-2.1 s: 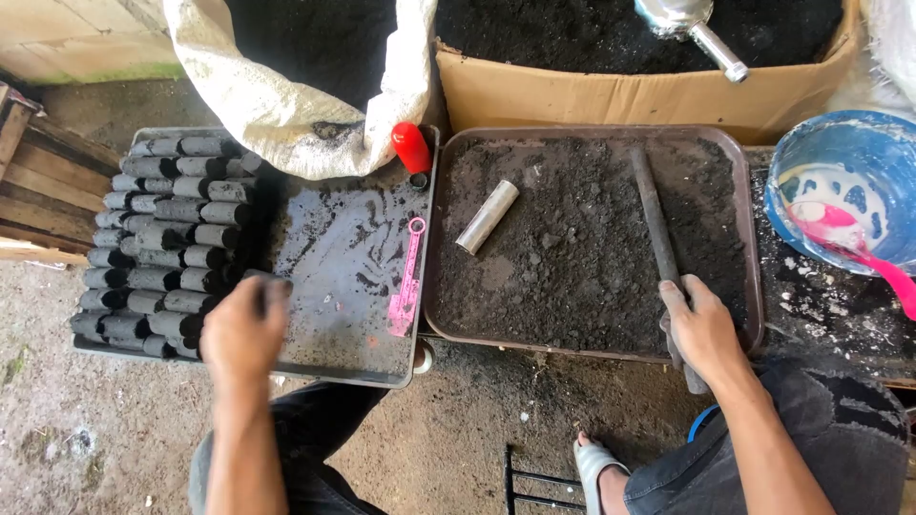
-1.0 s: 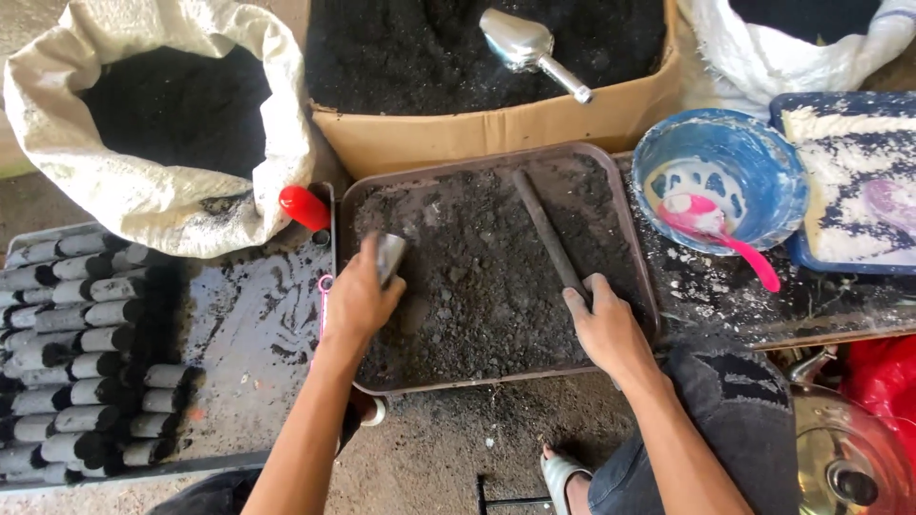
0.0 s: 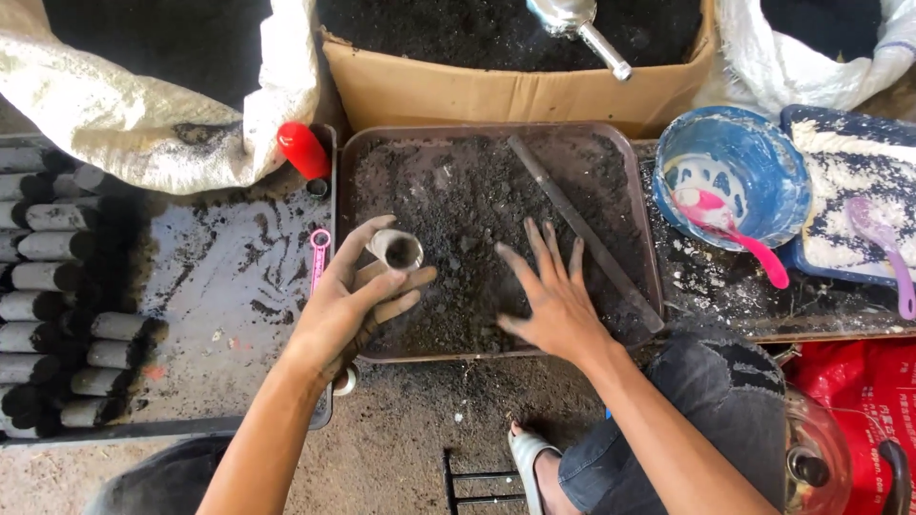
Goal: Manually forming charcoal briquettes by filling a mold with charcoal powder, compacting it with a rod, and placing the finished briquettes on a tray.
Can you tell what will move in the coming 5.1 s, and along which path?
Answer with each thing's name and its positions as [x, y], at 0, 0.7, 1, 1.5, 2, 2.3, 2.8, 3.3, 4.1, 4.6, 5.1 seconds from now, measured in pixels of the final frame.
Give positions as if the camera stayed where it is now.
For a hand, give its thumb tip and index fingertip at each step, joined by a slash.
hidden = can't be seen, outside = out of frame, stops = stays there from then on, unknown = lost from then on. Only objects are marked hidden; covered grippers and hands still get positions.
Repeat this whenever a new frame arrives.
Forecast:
metal tube mold: [395, 250] [390, 232] [406, 235] [397, 228] [395, 228] [399, 230] [395, 232] [376, 241] [336, 238] [309, 216] [318, 222]
left hand: [397, 278]/[391, 218] [398, 253]/[395, 225] [416, 253]/[409, 224] [408, 246]/[404, 227] [406, 241]/[406, 228] [409, 244]/[408, 229] [408, 247]/[393, 229] [395, 251]/[381, 228] [359, 248]/[355, 236] [330, 217]/[327, 214] [337, 230]/[327, 208]
right hand: [498, 320]/[497, 247] [470, 307]/[471, 242] [441, 319]/[434, 258] [451, 343]/[431, 272] [504, 331]/[482, 251] [493, 340]/[482, 253] [448, 310]/[446, 237] [458, 283]/[462, 218] [468, 242]/[463, 228] [354, 210]/[353, 192] [359, 334]/[350, 279]

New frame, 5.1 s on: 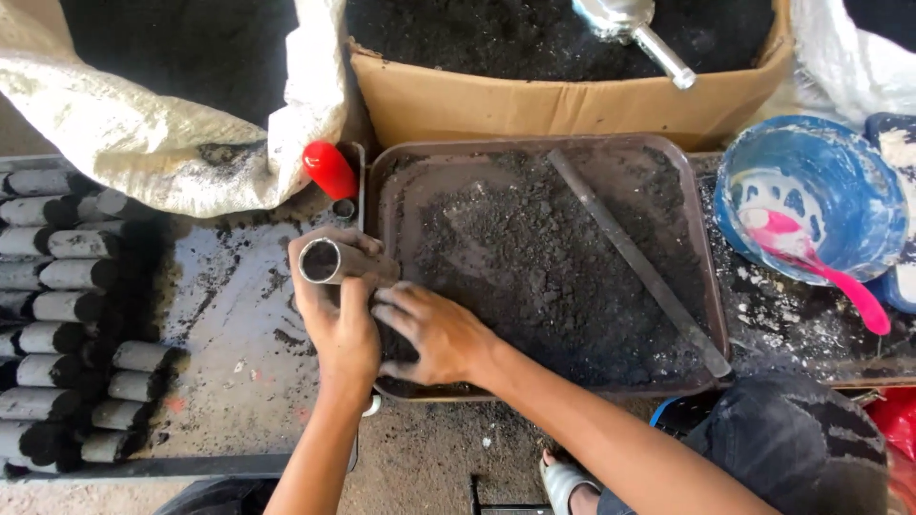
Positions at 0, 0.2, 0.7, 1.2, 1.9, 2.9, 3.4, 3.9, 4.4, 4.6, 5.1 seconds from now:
metal tube mold: [342, 263] [348, 262] [346, 261] [351, 261] [371, 269] [395, 306] [441, 297] [440, 292] stops
clump of damp charcoal mix: hidden hidden hidden hidden hidden hidden [553, 299] [616, 258] [599, 264] [594, 266] [608, 262]
left hand: [363, 271]/[353, 248] [371, 271]/[358, 243] [373, 272]/[356, 239] [379, 278]/[365, 243] [393, 289]/[390, 258] [431, 285]/[420, 296] [474, 278]/[465, 295] [465, 275]/[460, 288] stops
right hand: [385, 373]/[376, 310] [387, 378]/[380, 346] [441, 380]/[433, 380] [477, 362]/[462, 337] [481, 285]/[467, 253] [549, 307]/[544, 294] [536, 288]/[558, 294] [602, 253]/[585, 239] [570, 285]/[601, 254] [581, 276]/[591, 294] [601, 274]/[605, 247]

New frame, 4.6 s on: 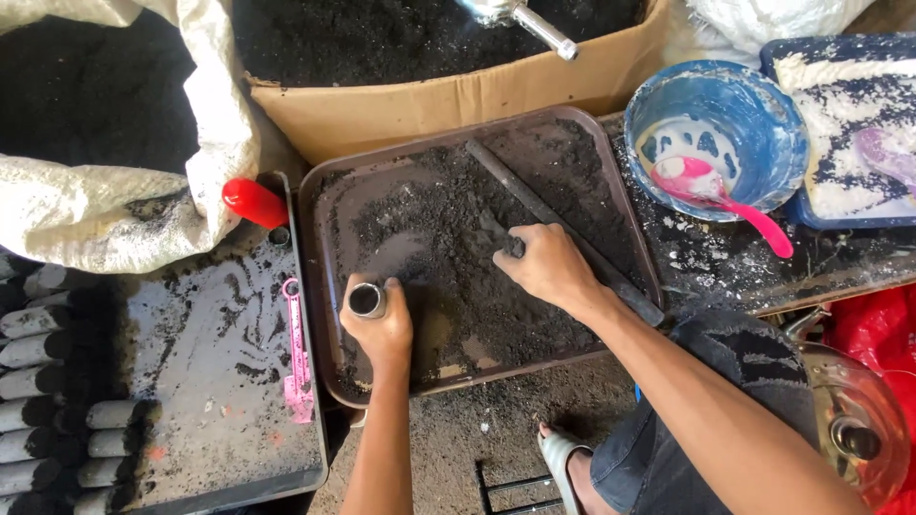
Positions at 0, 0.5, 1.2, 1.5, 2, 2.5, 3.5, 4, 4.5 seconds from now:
metal tube mold: [366, 299] [367, 299] [366, 298] [366, 299] [364, 298] [385, 293] stops
clump of damp charcoal mix: [512, 246] [521, 240] [529, 234] [524, 232] [519, 225] [529, 233] [547, 226] [539, 233] [523, 223]
left hand: [392, 281]/[390, 289] [390, 282]/[388, 290] [390, 281]/[389, 290] [391, 284]/[390, 290] [386, 281]/[385, 288] [406, 275]/[403, 282] stops
right hand: [502, 258]/[516, 273] [513, 254]/[520, 226] [509, 263]/[526, 238] [510, 255]/[522, 237] [501, 242]/[510, 232] [513, 239]/[532, 246] [541, 181]/[551, 237] [529, 182]/[536, 228] [499, 227]/[505, 195]

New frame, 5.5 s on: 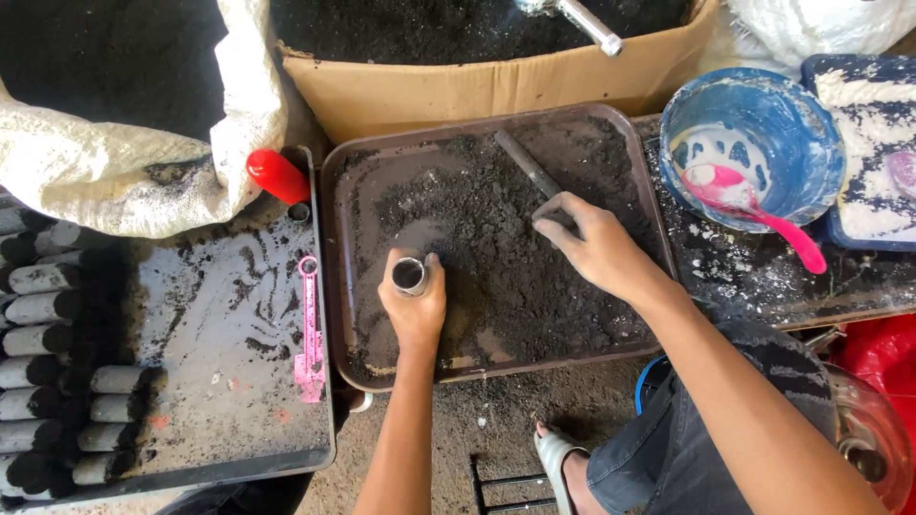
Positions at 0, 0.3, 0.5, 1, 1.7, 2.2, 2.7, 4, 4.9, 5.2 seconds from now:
clump of damp charcoal mix: [555, 223] [549, 221] [551, 228] [456, 257] [390, 268] [435, 262] [544, 274] hidden [573, 221] [546, 230]
right hand: [543, 229]/[545, 223] [534, 238]/[537, 217] [534, 235]/[532, 215] [446, 270]/[434, 245] [399, 290]/[393, 285] [425, 271]/[424, 250] [530, 287]/[532, 259] [515, 263]/[508, 257] [576, 180]/[584, 233] [543, 193]/[541, 234]

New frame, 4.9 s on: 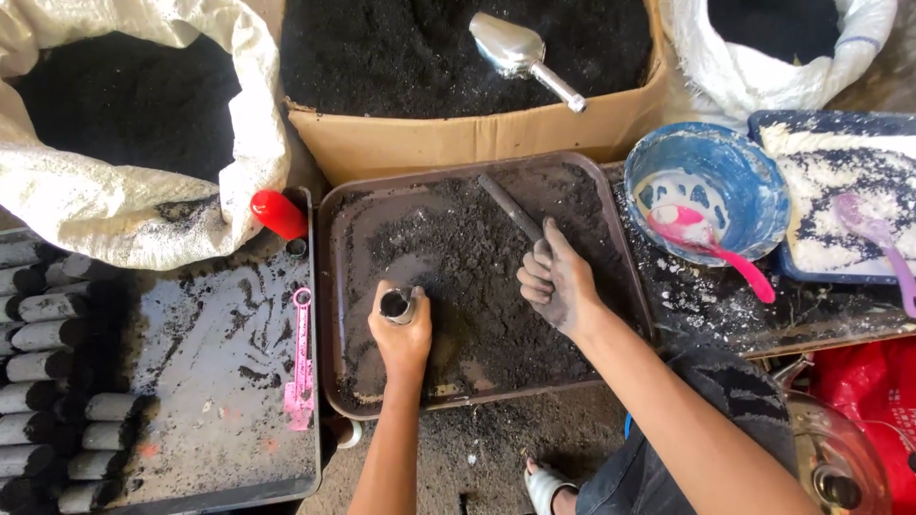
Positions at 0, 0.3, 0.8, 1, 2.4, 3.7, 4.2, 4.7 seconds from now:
clump of damp charcoal mix: [544, 255] [519, 263] [391, 299] [380, 295] hidden [508, 286] stops
right hand: [546, 218]/[554, 265] [516, 229]/[515, 266] [384, 314]/[371, 290] [382, 315]/[372, 300] [518, 340]/[510, 270] [483, 267]/[478, 266] [495, 262]/[505, 295] [495, 293]/[501, 276]

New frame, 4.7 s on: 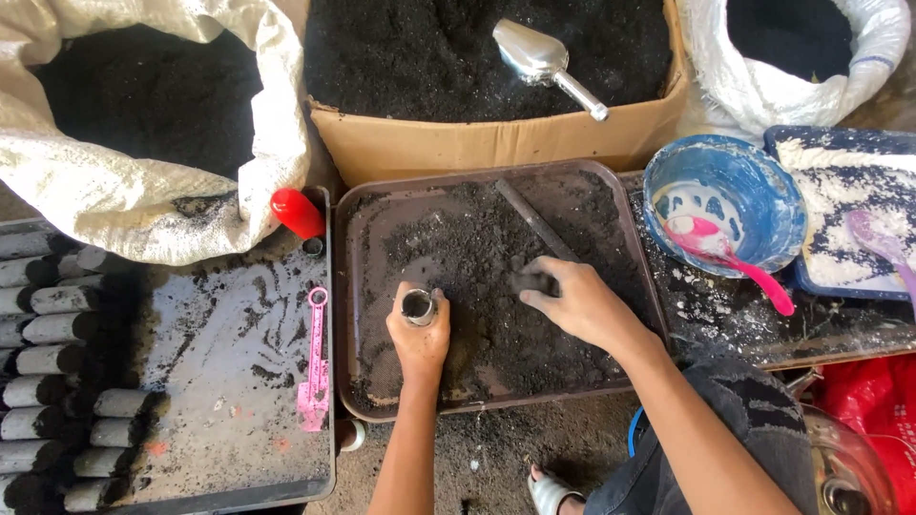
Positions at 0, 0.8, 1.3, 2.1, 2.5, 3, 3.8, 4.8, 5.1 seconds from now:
long dark tamping rod: [580, 272] [580, 272] [577, 271] [660, 165] [534, 167] [636, 318] [599, 244] [531, 247] [457, 237]
clump of damp charcoal mix: [535, 283] [406, 305] hidden hidden hidden hidden hidden hidden hidden
right hand: [523, 295]/[527, 278] [411, 311]/[413, 305] [572, 307]/[588, 272] [639, 148]/[617, 203] [486, 166]/[511, 132] [630, 235]/[573, 214] [587, 299]/[601, 288] [421, 230]/[469, 294] [357, 256]/[397, 305]

